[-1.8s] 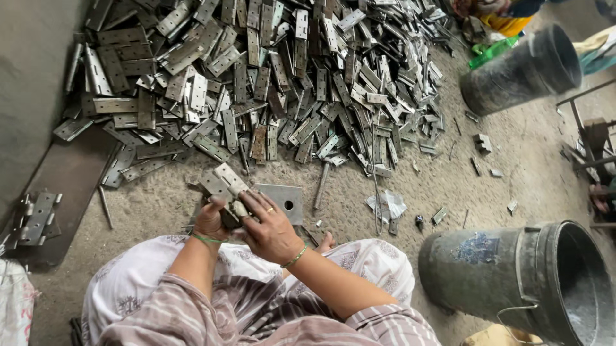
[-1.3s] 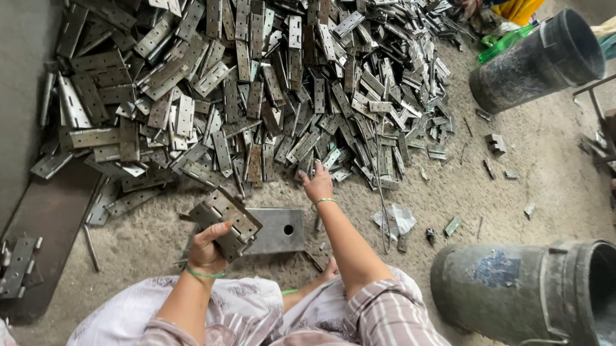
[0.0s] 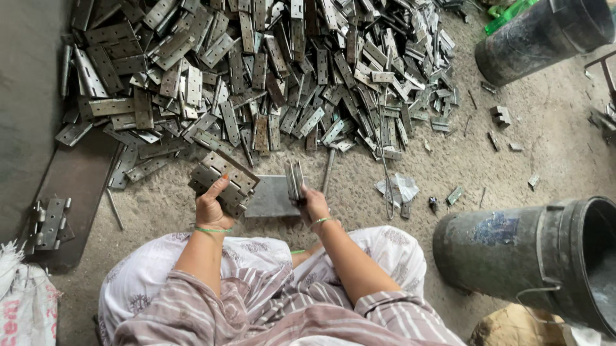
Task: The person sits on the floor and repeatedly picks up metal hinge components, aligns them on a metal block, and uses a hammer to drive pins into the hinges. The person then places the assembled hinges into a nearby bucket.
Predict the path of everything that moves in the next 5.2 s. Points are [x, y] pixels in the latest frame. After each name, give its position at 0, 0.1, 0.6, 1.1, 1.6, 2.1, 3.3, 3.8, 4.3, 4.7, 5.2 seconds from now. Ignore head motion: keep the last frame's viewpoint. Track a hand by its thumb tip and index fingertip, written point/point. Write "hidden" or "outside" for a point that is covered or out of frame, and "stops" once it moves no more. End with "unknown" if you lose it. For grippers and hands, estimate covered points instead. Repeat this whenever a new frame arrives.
stack of metal hinges: [224, 182] [225, 185] [233, 175] [210, 144] [213, 138] [211, 156] [218, 172] [235, 149] [232, 142] [240, 159] [259, 175]
folded steel hinge: [295, 181] [296, 175] [285, 140] hidden hidden hidden hidden hidden hidden hidden hidden
folded steel hinge: hidden hidden hidden hidden [264, 93] [292, 130] [235, 186] hidden hidden hidden hidden
dark steel hinge: hidden hidden hidden hidden hidden hidden [307, 105] [310, 89] [314, 97] [305, 110] [285, 170]
left hand: [223, 179]/[223, 172] [224, 183]/[222, 175] [221, 172]/[227, 164] [215, 146]/[219, 144] [218, 138]/[219, 135] [216, 155]/[217, 151] [222, 171]/[232, 170] [228, 143]/[235, 144] [224, 137]/[230, 139] [216, 151]/[237, 153] [267, 186]/[269, 182]
right hand: [301, 185]/[294, 187] [303, 182]/[297, 182] [297, 157]/[294, 152] [250, 105]/[262, 92] [245, 111]/[260, 101] [298, 138]/[289, 139] [239, 210]/[237, 194] [300, 95]/[316, 96] [309, 99]/[312, 98] [311, 121]/[307, 112] [277, 192]/[291, 163]

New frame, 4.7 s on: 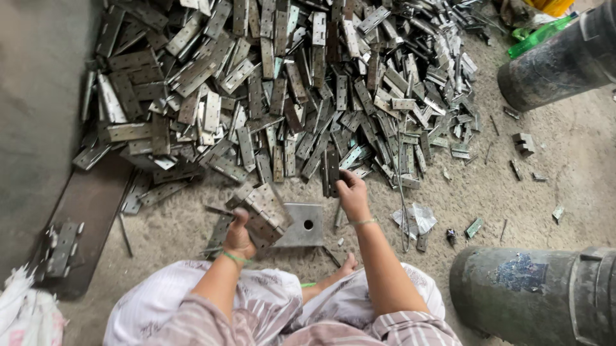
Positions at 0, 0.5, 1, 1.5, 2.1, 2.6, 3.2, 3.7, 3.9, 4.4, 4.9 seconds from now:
stack of metal hinges: [262, 213] [282, 236] [292, 227] [292, 225] [291, 229] [293, 231] [289, 218] [306, 244] [304, 261] outside hidden
small metal hammer: [338, 215] [338, 215] [338, 215] [353, 190] [296, 219] [295, 223] [335, 209] stops
dark steel hinge: [331, 171] [309, 238] hidden hidden hidden hidden hidden hidden hidden hidden hidden
left hand: [239, 208]/[259, 204] [289, 250]/[291, 242] [297, 240]/[292, 213] [297, 236]/[290, 210] [297, 242]/[287, 213] [298, 246]/[288, 218] [298, 230]/[275, 202] [313, 247]/[303, 235] [286, 231]/[290, 229] [280, 235]/[281, 222] [281, 246]/[281, 233]
right hand: [336, 179]/[331, 169] [300, 254]/[314, 223] [306, 232]/[301, 208] [347, 203]/[353, 202] [306, 237]/[310, 241] [303, 250]/[307, 249] [302, 247]/[313, 206] [308, 260]/[304, 243] [319, 266]/[306, 253] outside outside

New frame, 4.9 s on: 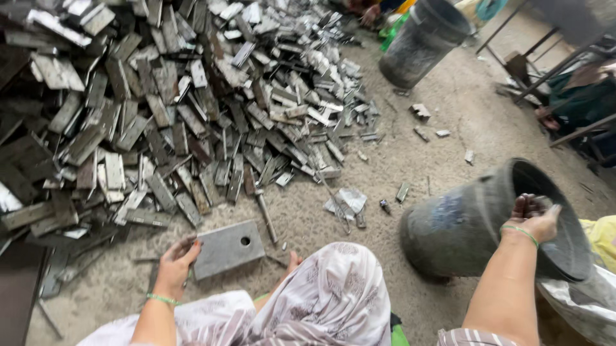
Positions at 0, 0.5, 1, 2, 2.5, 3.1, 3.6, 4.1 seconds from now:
stack of metal hinges: hidden hidden hidden [226, 224] [207, 221] [181, 217] [169, 218] [166, 233]
folded steel hinge: hidden hidden hidden hidden hidden [222, 163] [225, 171] [219, 217]
left hand: [197, 247]/[196, 238] [209, 240]/[205, 231] [209, 223]/[204, 216] [209, 234]/[204, 228] [204, 225]/[197, 232] [174, 206]/[178, 206] [172, 208]/[173, 204] [170, 220]/[170, 219]
right hand: [568, 204]/[545, 196] [347, 154]/[353, 148] [245, 159]/[263, 154] [230, 222]/[226, 227] [221, 229]/[223, 224] [214, 173]/[234, 159] [217, 167]/[227, 164] [225, 224]/[221, 225]

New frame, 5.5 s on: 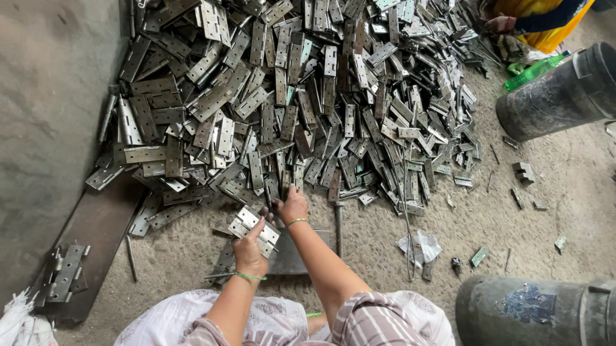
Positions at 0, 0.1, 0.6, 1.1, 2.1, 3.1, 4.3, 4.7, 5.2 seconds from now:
stack of metal hinges: [254, 231] [253, 230] [246, 240] [238, 273] [221, 257] [237, 271] [234, 249] [240, 234] [241, 248]
folded steel hinge: [287, 183] [286, 182] [306, 209] [280, 239] [271, 206] [321, 267] hidden hidden hidden
folded steel hinge: hidden hidden hidden hidden hidden hidden hidden [292, 182] [313, 238]
left hand: [263, 220]/[261, 213] [263, 220]/[259, 212] [256, 231]/[252, 225] [248, 260]/[241, 253] [229, 245]/[224, 237] [246, 257]/[242, 246] [233, 233]/[238, 225] [243, 225]/[241, 216] [244, 234]/[244, 226]
right hand: [276, 198]/[289, 185] [279, 197]/[290, 186] [323, 217]/[316, 211] [325, 266]/[325, 257] [279, 228]/[269, 213] [315, 257]/[311, 257] [291, 190]/[310, 182] [290, 190]/[297, 178] [320, 238]/[313, 243]

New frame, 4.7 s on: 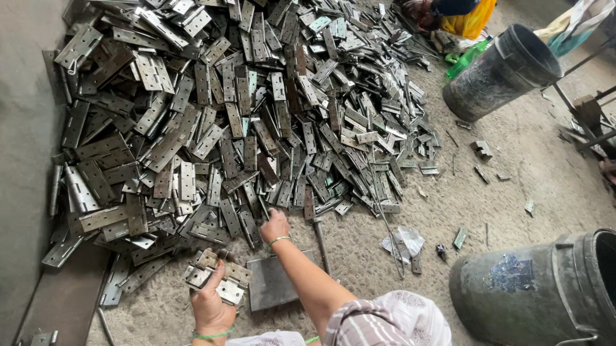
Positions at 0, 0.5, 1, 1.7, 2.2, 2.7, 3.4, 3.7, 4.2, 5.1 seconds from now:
stack of metal hinges: [218, 277] [222, 291] [228, 317] [213, 308] [200, 285] [202, 289] [213, 328] [232, 320] [230, 288] [229, 279]
folded steel hinge: [265, 209] [296, 261] [303, 295] hidden hidden hidden hidden hidden hidden hidden
dark steel hinge: hidden hidden hidden hidden [250, 229] [275, 224] [294, 285] [277, 288] hidden hidden
dark steel hinge: hidden hidden hidden hidden hidden hidden hidden hidden [298, 197] [294, 227]
left hand: [219, 266]/[215, 257] [221, 276]/[220, 267] [225, 293]/[227, 286] [217, 294]/[209, 286] [201, 272]/[190, 262] [203, 275]/[200, 267] [215, 309]/[212, 304] [211, 306]/[230, 294] [232, 278]/[233, 271] [232, 269]/[234, 261]
right hand: [264, 217]/[269, 204] [303, 260]/[297, 266] [308, 290]/[307, 288] [270, 269]/[268, 257] [245, 242]/[258, 216] [289, 229]/[279, 228] [300, 285]/[300, 284] [277, 309]/[274, 298] [285, 210]/[298, 202] [300, 227]/[293, 224]

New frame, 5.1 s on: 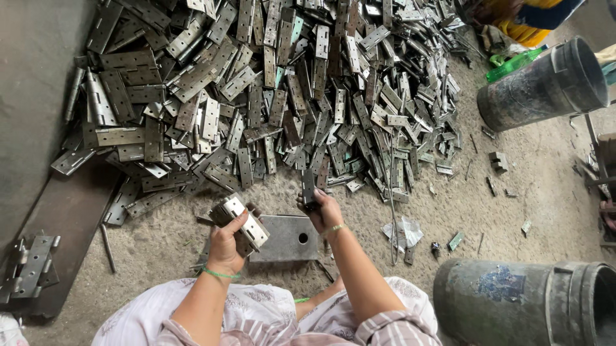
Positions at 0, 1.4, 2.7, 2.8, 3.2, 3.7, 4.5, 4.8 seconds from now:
stack of metal hinges: [240, 224] [236, 235] [204, 218] [201, 218] [207, 235] [219, 253] [245, 229] [247, 220]
folded steel hinge: hidden [236, 177] [249, 169] [248, 175] [309, 205] [307, 244] hidden hidden
left hand: [244, 214]/[247, 207] [253, 228]/[244, 221] [211, 210]/[204, 196] [207, 211]/[202, 200] [211, 227]/[204, 215] [217, 243]/[219, 231] [221, 228]/[238, 214] [221, 216]/[236, 204]
right hand: [315, 190]/[308, 185] [293, 218]/[288, 217] [251, 173]/[250, 165] [258, 177]/[255, 170] [314, 222]/[307, 214] [311, 250]/[307, 244] [314, 179]/[314, 172] [329, 165]/[347, 151]

